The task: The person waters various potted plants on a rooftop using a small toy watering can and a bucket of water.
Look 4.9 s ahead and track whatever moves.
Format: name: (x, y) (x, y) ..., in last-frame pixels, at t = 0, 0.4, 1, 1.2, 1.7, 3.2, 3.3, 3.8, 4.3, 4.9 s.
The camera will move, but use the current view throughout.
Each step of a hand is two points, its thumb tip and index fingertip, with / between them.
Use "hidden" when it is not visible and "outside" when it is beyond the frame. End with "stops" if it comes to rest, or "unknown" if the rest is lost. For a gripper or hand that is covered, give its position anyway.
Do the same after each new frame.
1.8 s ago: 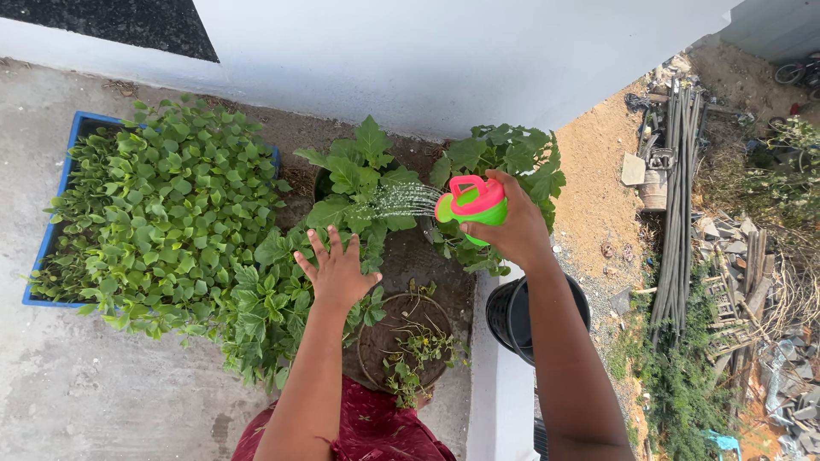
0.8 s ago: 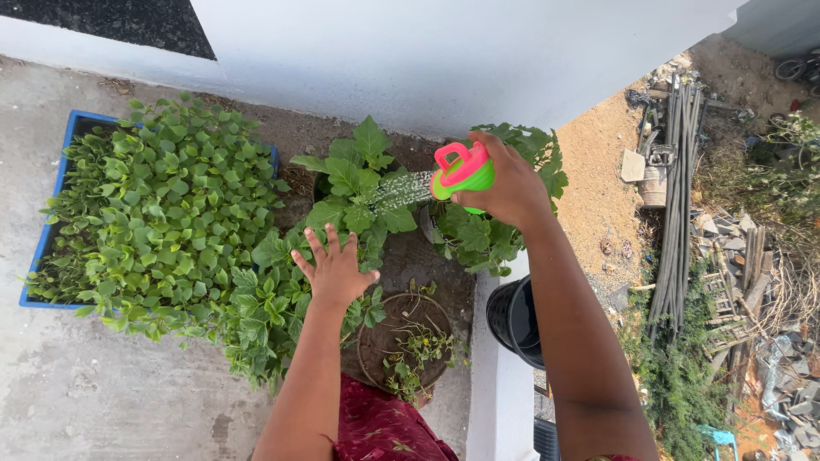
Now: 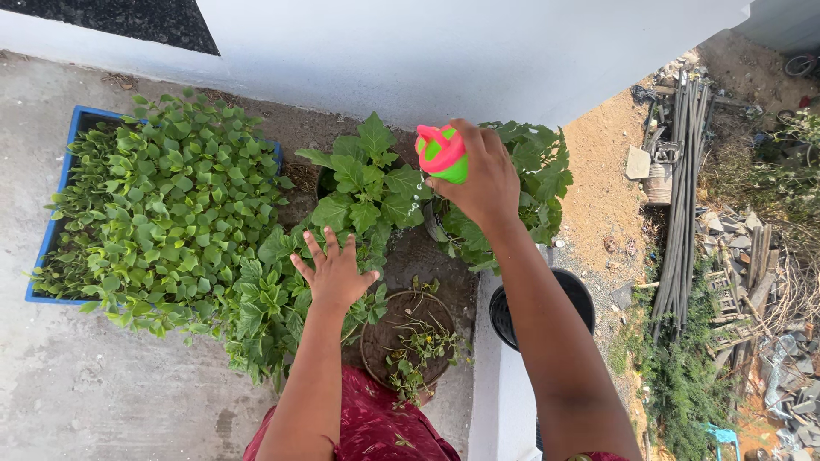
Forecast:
green and pink toy watering can: (443, 154) (497, 247) (563, 350) (555, 364) (491, 363) (194, 223) stops
black plastic bucket: (541, 311) (541, 311) (541, 311) (541, 311) (541, 311) (524, 331) (517, 336) (457, 377) (429, 440) outside
left hand: (375, 277)/(348, 236) (375, 279)/(346, 240) (445, 323)/(431, 265) (454, 338)/(445, 281) (442, 354)/(434, 307) (417, 344)/(406, 323) (415, 343)/(405, 325) (394, 328)/(371, 317) (349, 361)/(329, 349) outside
right hand: (434, 187)/(454, 127) (505, 245)/(515, 250) (587, 367)/(567, 349) (574, 381)/(560, 366) (496, 368)/(506, 371) (485, 361)/(486, 366) (483, 369)/(483, 371) (473, 417)/(472, 417) (489, 425)/(493, 400) (353, 438)/(352, 385)

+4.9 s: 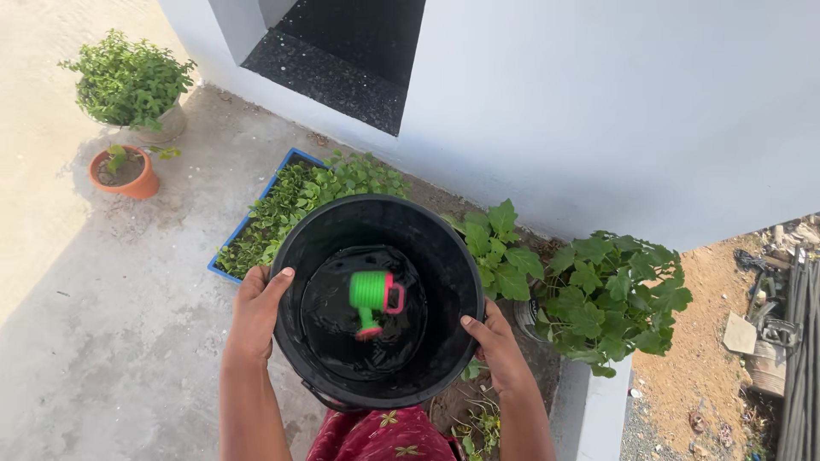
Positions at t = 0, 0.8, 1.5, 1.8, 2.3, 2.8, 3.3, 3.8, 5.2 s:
green and pink toy watering can: (373, 292) (373, 292) (373, 292) (373, 292) (373, 292) (373, 292) (373, 292) (373, 292) (299, 212)
black plastic bucket: (377, 302) (233, 296) (49, 180) (47, 134) (103, 88) (155, 101) (199, 125) (230, 149) (237, 154)
left hand: (287, 273)/(289, 274) (175, 317)/(174, 344) (17, 210)/(16, 229) (22, 166)/(26, 181) (86, 105)/(83, 117) (139, 107)/(136, 114) (179, 128)/(179, 136) (213, 144)/(206, 149) unknown
right hand: (466, 318)/(465, 296) (347, 262)/(369, 239) (196, 183)/(214, 169) (179, 151)/(203, 139) (194, 149)/(224, 143) (218, 162)/(237, 167) (249, 170)/(266, 174) (275, 182)/(282, 187) (253, 168)/(272, 162)

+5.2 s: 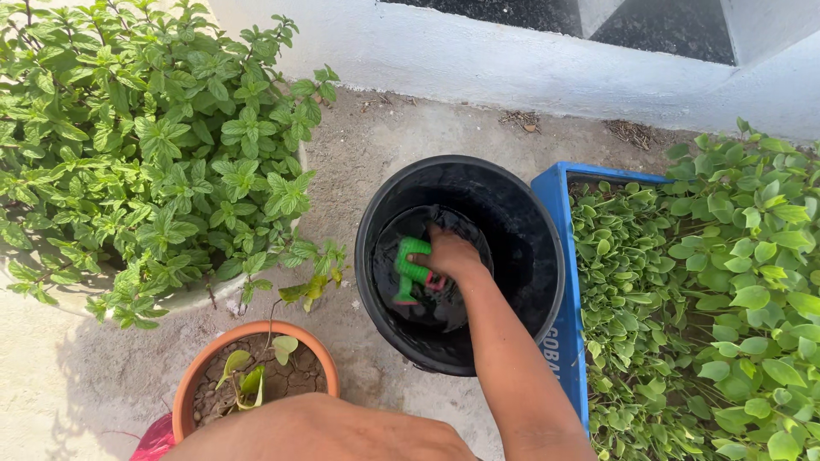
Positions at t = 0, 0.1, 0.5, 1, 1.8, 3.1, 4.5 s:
green and pink toy watering can: (414, 261) (412, 266) (425, 273) (424, 253) (441, 249) (402, 199) (392, 235)
right hand: (415, 255)/(432, 220) (412, 269)/(418, 235) (410, 257)/(428, 232) (421, 291)/(421, 240) (464, 327)/(431, 245) (335, 332)/(299, 210) (335, 380)/(256, 280)

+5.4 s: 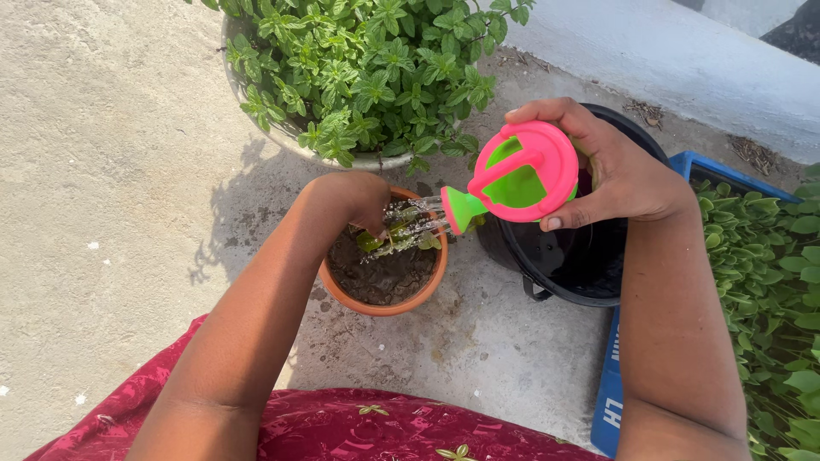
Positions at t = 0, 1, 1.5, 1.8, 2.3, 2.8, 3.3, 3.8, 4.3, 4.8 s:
green and pink toy watering can: (520, 174) (512, 188) (508, 176) (498, 187) (445, 232) (518, 172) (578, 169) (545, 219) (546, 213) (532, 228)
vine sprig with yellow-green leaves: (471, 224) (471, 224) (471, 224) (471, 224) (471, 224) (471, 224) (468, 220) (469, 232) (486, 259) (475, 267)
left hand: (377, 240)/(372, 218) (369, 237)/(373, 220) (368, 235)/(374, 220) (379, 242)/(381, 222) (388, 243)/(372, 223) (417, 221)/(402, 206) (463, 201)/(455, 194) (436, 239)/(432, 226) (439, 240)/(451, 237) (438, 245)/(466, 231)
right hand: (546, 233)/(515, 123) (535, 245)/(490, 138) (524, 237)/(484, 123) (512, 245)/(472, 129) (465, 271)/(407, 197) (530, 234)/(521, 124) (567, 187)/(591, 128) (536, 237)/(555, 188) (538, 224)/(563, 185) (530, 240)/(547, 203)

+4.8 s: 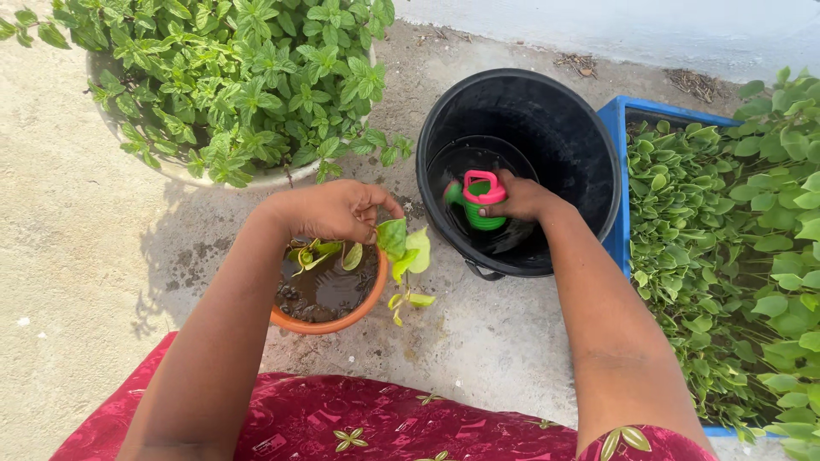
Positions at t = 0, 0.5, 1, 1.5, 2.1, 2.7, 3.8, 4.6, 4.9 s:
green and pink toy watering can: (482, 201) (486, 206) (486, 205) (486, 201) (486, 201) (486, 197) (492, 164) (395, 174) (366, 175)
vine sprig with yellow-green leaves: (406, 257) (386, 253) (407, 215) (418, 208) (415, 211) (409, 239) stops
left hand: (368, 242)/(398, 220) (374, 218)/(390, 221) (401, 204)/(400, 186) (392, 212)/(387, 196) (393, 181)/(382, 195) (407, 223)/(400, 238) (401, 208)/(401, 201) (331, 253)/(349, 215) (328, 243)/(357, 213)
right hand: (480, 214)/(493, 172) (483, 221)/(496, 179) (483, 218)/(495, 179) (482, 210)/(496, 177) (482, 210)/(496, 182) (489, 216)/(498, 165) (491, 192)/(508, 130) (435, 210)/(370, 121) (405, 220)/(337, 124)

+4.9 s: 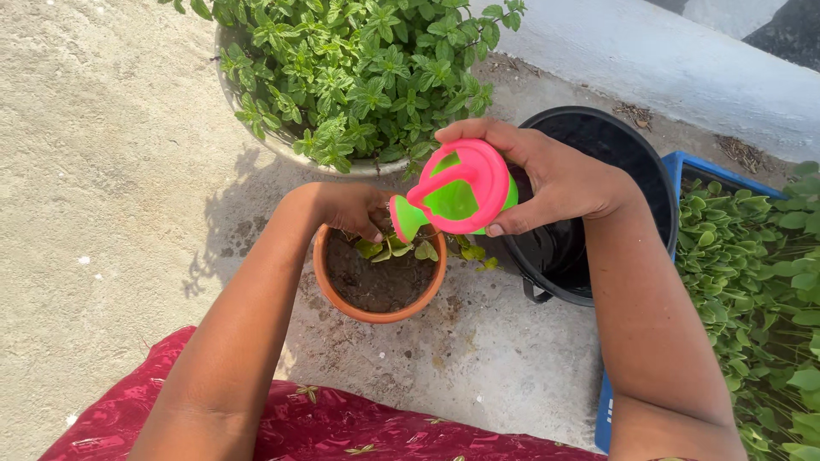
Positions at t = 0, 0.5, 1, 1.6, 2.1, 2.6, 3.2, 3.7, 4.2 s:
green and pink toy watering can: (461, 190) (447, 179) (413, 199) (424, 182) (422, 187) (451, 171) (483, 153) (482, 170) (455, 198)
left hand: (379, 245)/(408, 221) (390, 237)/(406, 225) (381, 230)/(389, 218) (364, 244)/(375, 228) (382, 226)/(385, 209) (360, 212)/(355, 212) (428, 189)/(428, 177) (434, 184)/(438, 180) (418, 227)/(424, 220)
right hand: (491, 237)/(443, 138) (472, 229)/(436, 119) (423, 249)/(391, 137) (429, 234)/(407, 119) (429, 238)/(406, 125) (465, 225)/(446, 109) (497, 204)/(490, 86) (493, 218)/(476, 112) (467, 242)/(433, 136)

